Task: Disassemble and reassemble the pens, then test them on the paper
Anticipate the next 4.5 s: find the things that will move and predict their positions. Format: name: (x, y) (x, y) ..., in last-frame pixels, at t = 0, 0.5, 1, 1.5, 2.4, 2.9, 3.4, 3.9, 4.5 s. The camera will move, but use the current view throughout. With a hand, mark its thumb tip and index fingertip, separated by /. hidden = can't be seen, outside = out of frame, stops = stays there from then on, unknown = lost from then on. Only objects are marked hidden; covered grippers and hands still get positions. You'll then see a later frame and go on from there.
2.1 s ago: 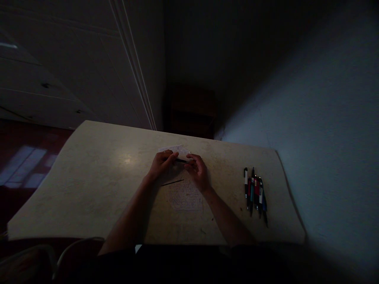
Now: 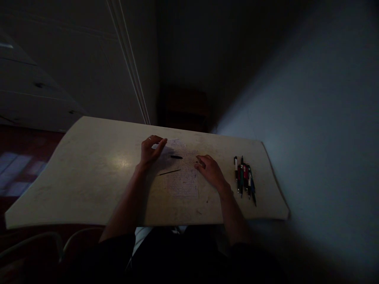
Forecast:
left hand: (167, 141)/(165, 144) (164, 164)/(163, 164) (163, 175)/(166, 174) (159, 175)/(162, 171) (146, 171)/(144, 165) (151, 177)/(148, 164) (147, 173)/(146, 165) (146, 178)/(146, 171) (154, 186)/(158, 184)
right hand: (196, 165)/(194, 158) (181, 177)/(177, 171) (180, 173)/(178, 173) (200, 177)/(197, 174) (194, 184)/(191, 180) (185, 182)/(183, 179) (182, 180)/(180, 180) (178, 180)/(177, 181) (158, 183)/(158, 184)

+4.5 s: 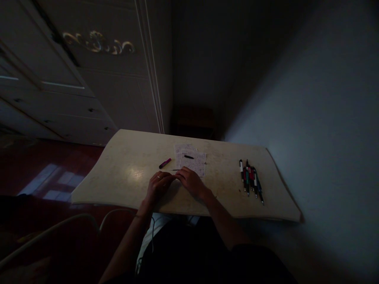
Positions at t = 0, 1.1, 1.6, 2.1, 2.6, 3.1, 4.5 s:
thin ink refill: (179, 170) (183, 167) (185, 171) (183, 173) (183, 173) (182, 171) (208, 171)
left hand: (171, 180)/(175, 179) (165, 173)/(167, 172) (169, 175)/(172, 174) (168, 176)/(172, 174) (167, 176)/(172, 175) (168, 174)/(170, 173) (162, 171)/(163, 169)
right hand: (175, 176)/(174, 178) (187, 170)/(186, 167) (191, 174)/(192, 172) (191, 174)/(191, 173) (190, 175)/(190, 174) (188, 173)/(187, 172) (211, 175)/(211, 174)

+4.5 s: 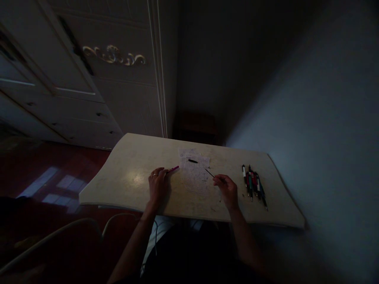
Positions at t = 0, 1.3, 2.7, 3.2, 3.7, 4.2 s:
purple pen barrel: (172, 170) (181, 180) (177, 175) (178, 177) (180, 178) (180, 179)
thin ink refill: (212, 175) (204, 182) (200, 178) (198, 178) (192, 179) (192, 180)
left hand: (168, 174)/(169, 172) (174, 182)/(174, 179) (170, 178)/(171, 175) (170, 178)/(171, 175) (172, 180)/(172, 177) (173, 181)/(174, 178)
right hand: (216, 178)/(215, 178) (209, 184)/(209, 182) (205, 180)/(204, 179) (204, 180)/(203, 179) (196, 181)/(195, 179) (196, 181)/(195, 179)

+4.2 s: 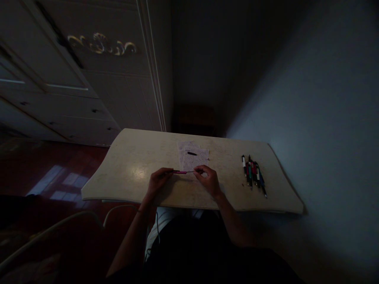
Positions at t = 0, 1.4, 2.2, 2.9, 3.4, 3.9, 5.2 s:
thin ink refill: (191, 172) (188, 173) (182, 168) (187, 174) stops
left hand: (172, 174)/(173, 171) (179, 179)/(181, 175) (175, 175)/(176, 171) (177, 177)/(179, 175) stops
right hand: (195, 172)/(194, 171) (189, 174)/(190, 168) (205, 175)/(203, 173) (202, 173)/(201, 173) (201, 174)/(199, 173) (200, 174)/(199, 173) (193, 177)/(190, 175)

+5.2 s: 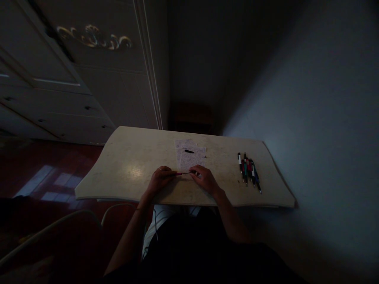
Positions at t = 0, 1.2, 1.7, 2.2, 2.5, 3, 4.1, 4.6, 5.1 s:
purple pen barrel: (176, 174) (170, 169) (172, 169) (173, 170) (173, 170) (173, 171) (171, 171) (168, 168) (173, 168)
black pen grip section: (189, 151) (189, 152) (197, 165) (198, 165) (197, 165) (191, 167) (183, 170) (181, 170) (185, 169)
thin ink refill: (185, 173) (178, 163) (183, 167) (184, 168) (185, 168) (182, 170) hidden hidden hidden
left hand: (174, 176)/(177, 173) (172, 173)/(172, 169) (171, 172)/(172, 169) (172, 173)/(173, 169) (172, 172)/(174, 170) (172, 173)/(173, 170) (172, 173)/(173, 171) (168, 170)/(162, 157) (170, 172)/(168, 162)
right hand: (190, 174)/(188, 172) (192, 155)/(189, 153) (199, 166)/(197, 165) (200, 166)/(198, 165) (199, 167)/(197, 165) (193, 168)/(191, 167) (184, 171)/(182, 170) (182, 171)/(181, 170) (186, 170)/(184, 169)

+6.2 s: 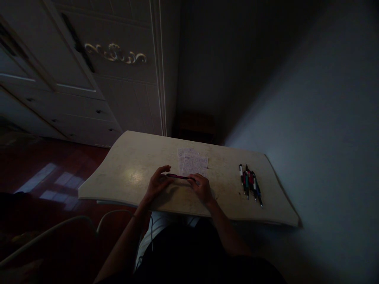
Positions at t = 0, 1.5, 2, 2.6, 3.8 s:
left hand: (172, 179)/(169, 169) (171, 177)/(173, 176) (174, 178)/(174, 179) (173, 179)/(174, 180) (172, 178)/(173, 174)
right hand: (188, 180)/(186, 178) (188, 180)/(186, 179) (187, 181)/(186, 180) (187, 180)/(186, 180) (207, 169)/(205, 168)

